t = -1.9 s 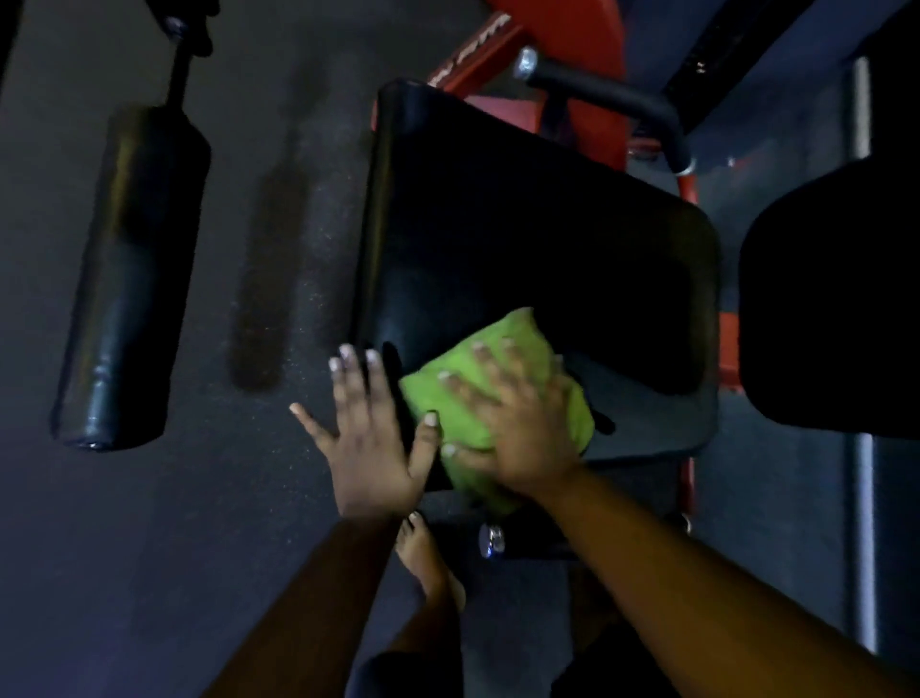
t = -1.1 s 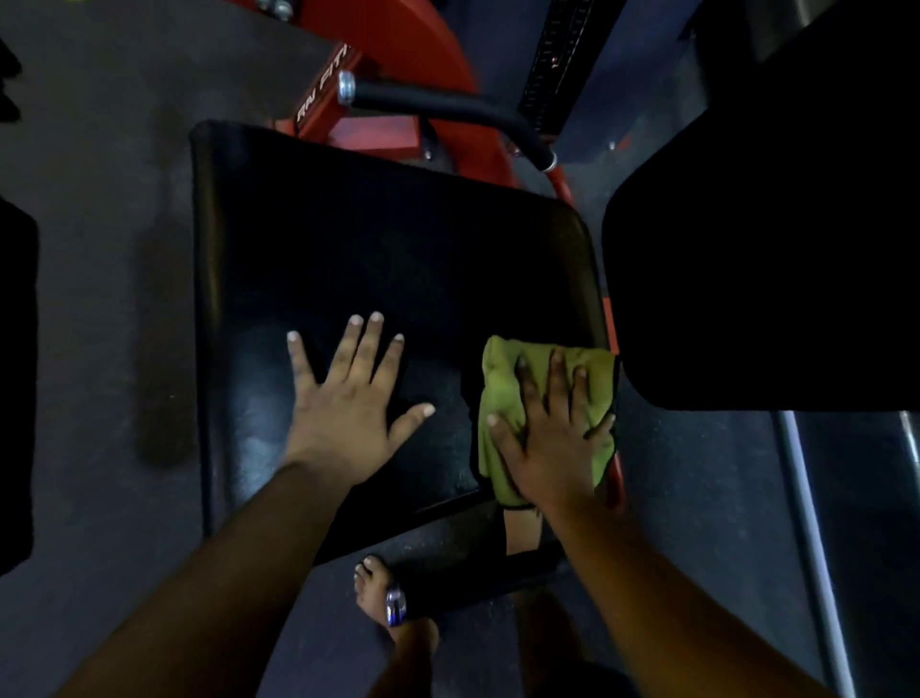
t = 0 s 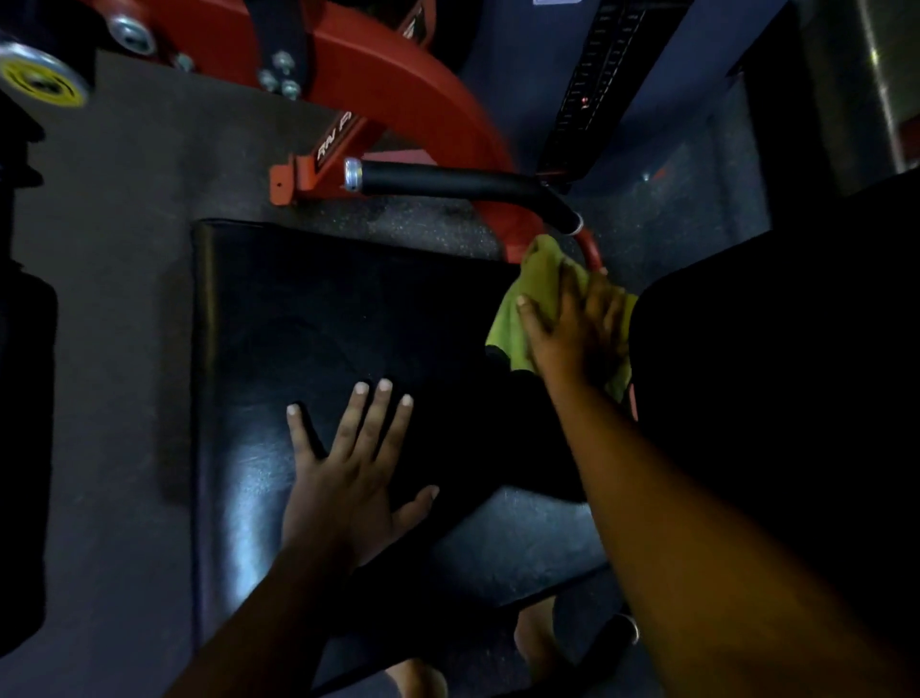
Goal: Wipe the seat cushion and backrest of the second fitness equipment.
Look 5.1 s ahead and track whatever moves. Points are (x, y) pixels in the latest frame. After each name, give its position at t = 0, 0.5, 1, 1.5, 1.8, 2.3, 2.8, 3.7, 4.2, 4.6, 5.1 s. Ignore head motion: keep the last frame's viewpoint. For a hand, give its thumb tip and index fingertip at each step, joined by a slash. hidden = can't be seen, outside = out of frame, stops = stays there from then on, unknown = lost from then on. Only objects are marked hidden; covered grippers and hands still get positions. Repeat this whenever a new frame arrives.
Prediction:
green cleaning cloth: (561, 317) (543, 322) (559, 348) (548, 334) (542, 497) (516, 505) (464, 534) (355, 351) (412, 579) (274, 384) (271, 276)
left hand: (430, 483)/(395, 396) (430, 481)/(395, 398) (431, 480)/(396, 395) (430, 482)/(395, 396) (431, 479)/(395, 396) (423, 476)/(388, 394) (334, 497)/(318, 419) (293, 511)/(250, 436) (237, 616)/(181, 551) (229, 540)/(150, 494) (243, 539)/(181, 483)
right hand: (522, 302)/(566, 278) (499, 310)/(528, 282) (521, 340)/(554, 306) (503, 325)/(538, 289) (491, 483)/(516, 426) (465, 502)/(485, 439) (413, 538)/(430, 470) (295, 356)/(317, 296) (360, 594)/(367, 515) (212, 405)/(209, 339) (204, 289)/(221, 230)

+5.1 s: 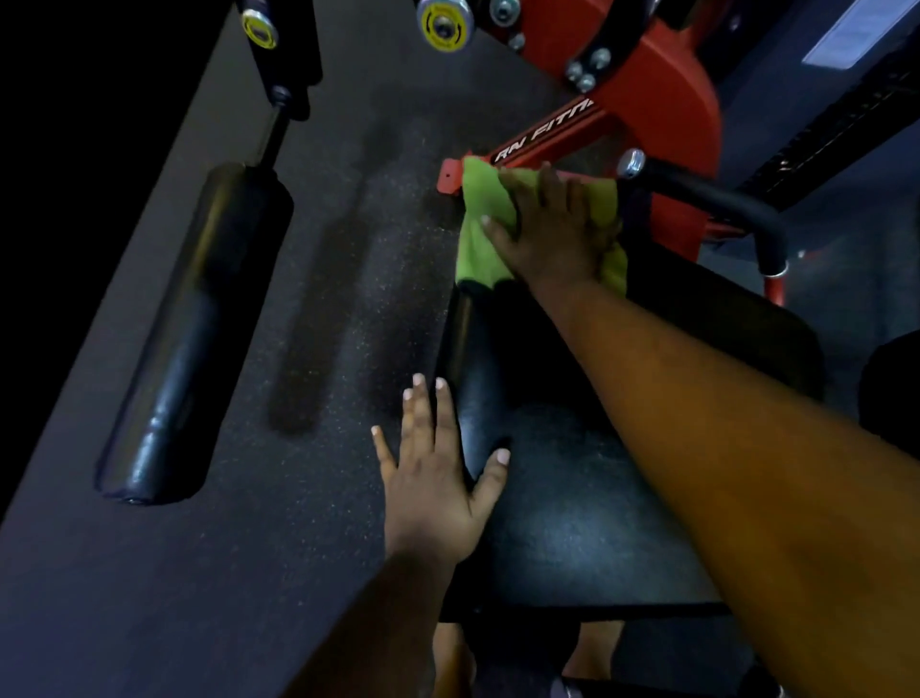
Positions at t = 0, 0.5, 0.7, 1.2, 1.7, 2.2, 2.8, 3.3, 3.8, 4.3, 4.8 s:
green cleaning cloth: (540, 230) (484, 378) (483, 495) (659, 571) (740, 620) outside hidden outside outside outside outside
left hand: (497, 445)/(436, 383) (395, 465)/(350, 418) (380, 492)/(351, 430) (582, 591)/(562, 497) (648, 683)/(598, 559) unknown
right hand: (486, 225)/(510, 181) (425, 418)/(426, 371) (411, 547)/(414, 485) (607, 630)/(607, 538) (736, 640)/(687, 565) outside unknown

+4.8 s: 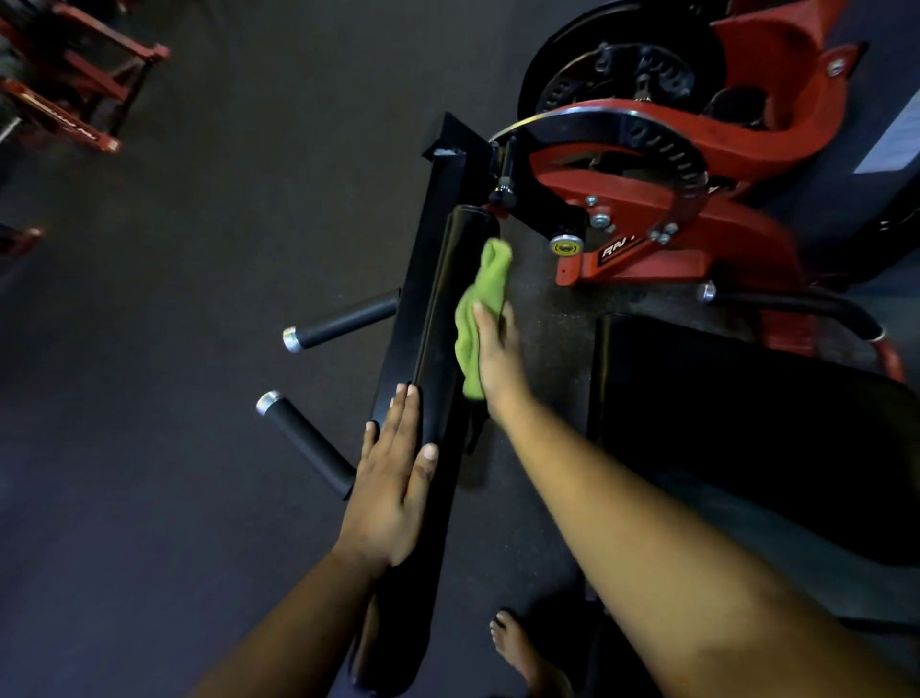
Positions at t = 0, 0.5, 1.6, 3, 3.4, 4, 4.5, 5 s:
green cleaning cloth: (484, 317) (444, 363) (406, 603) outside (310, 562) (394, 478) (406, 428) (428, 347)
left hand: (427, 442)/(411, 388) (380, 472)/(350, 419) outside/(356, 583) outside (297, 532)/(291, 534) (373, 460)/(383, 455) (382, 408)/(397, 403) (389, 394)/(402, 386)
right hand: (466, 306)/(489, 287) (411, 373)/(417, 321) (385, 594)/(418, 535) outside/(257, 689) (327, 542)/(349, 535) (379, 479)/(407, 452) (401, 436)/(412, 406) (409, 347)/(435, 322)

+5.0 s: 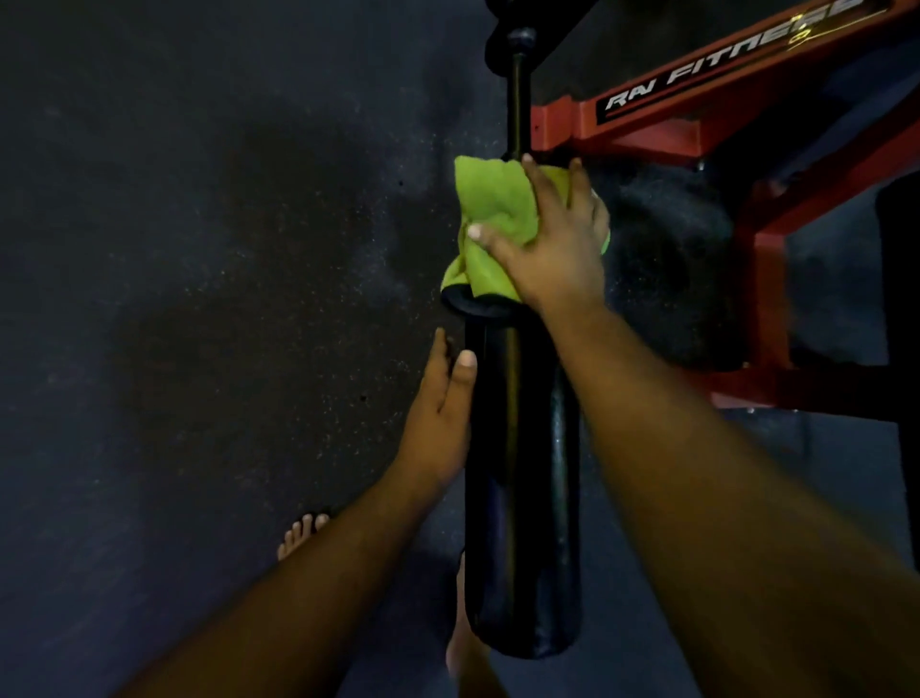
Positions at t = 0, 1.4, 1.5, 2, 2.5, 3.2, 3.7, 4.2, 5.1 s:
green cleaning cloth: (520, 230) (522, 411) (521, 420) (526, 513) outside hidden hidden hidden outside
left hand: (465, 355)/(440, 328) (434, 382)/(408, 367) (432, 391)/(407, 371) (458, 496)/(429, 453) outside unknown
right hand: (477, 228)/(528, 166) (490, 448)/(502, 364) (494, 441)/(503, 362) (497, 550)/(494, 473) outside unknown

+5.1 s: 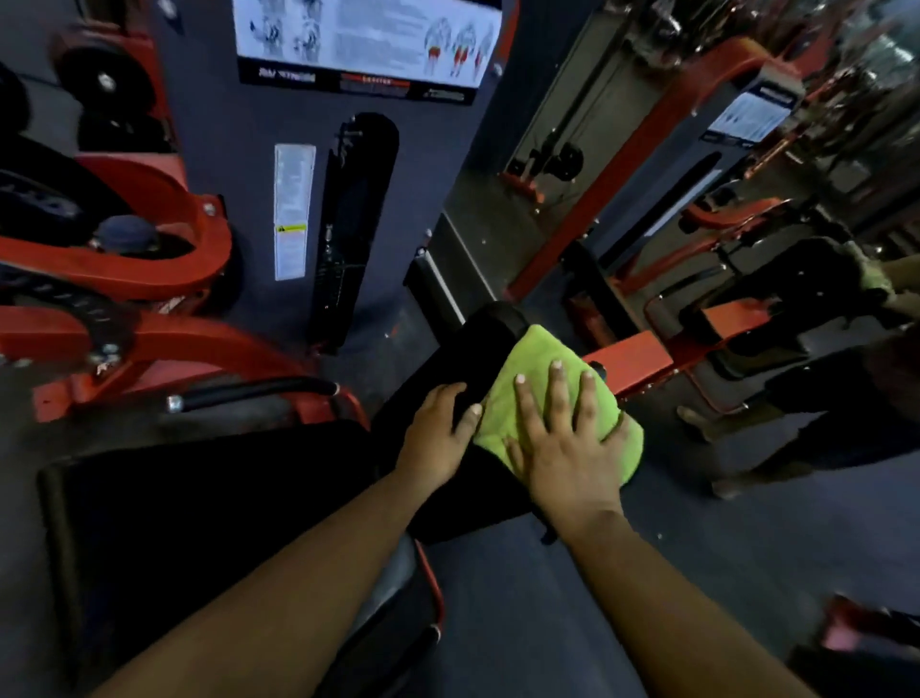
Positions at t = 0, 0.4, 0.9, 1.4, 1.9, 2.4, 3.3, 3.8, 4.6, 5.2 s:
green cleaning cloth: (556, 409) (527, 368) (493, 377) (415, 416) (403, 429) (511, 410) (417, 477) (465, 496) (526, 361) (525, 573)
left hand: (475, 410)/(463, 390) (487, 457)/(449, 401) (484, 510)/(439, 447) (436, 540)/(401, 506) (446, 548)/(411, 509) (492, 549)/(454, 496) (445, 580)/(403, 546) (454, 587)/(406, 546) (522, 502)/(482, 433) (517, 605)/(504, 592)
right hand: (512, 442)/(532, 380) (489, 413)/(489, 350) (448, 414)/(441, 356) (383, 450)/(369, 405) (392, 481)/(374, 441) (485, 477)/(463, 416) (393, 524)/(377, 486) (476, 537)/(432, 515) (500, 390)/(501, 314) (512, 629)/(499, 573)

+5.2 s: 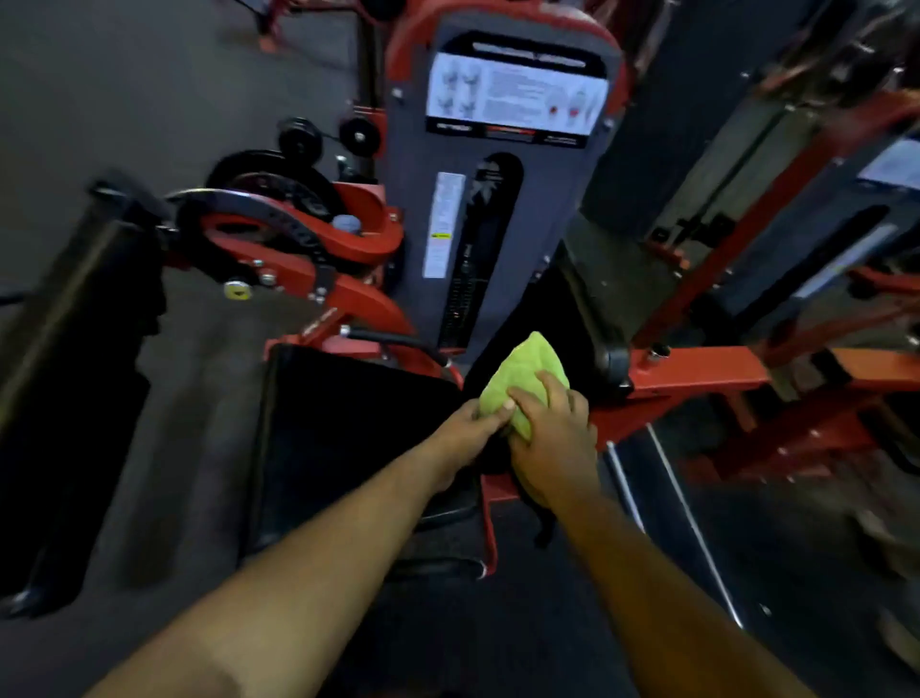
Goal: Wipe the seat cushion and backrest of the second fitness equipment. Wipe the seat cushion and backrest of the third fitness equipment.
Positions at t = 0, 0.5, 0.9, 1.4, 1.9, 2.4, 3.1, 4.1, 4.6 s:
green cleaning cloth: (526, 391) (170, 564) outside hidden hidden hidden hidden hidden hidden
left hand: (514, 402)/(511, 407) (180, 562)/(177, 535) outside unknown
right hand: (510, 427)/(509, 391) (193, 524)/(204, 436) outside unknown

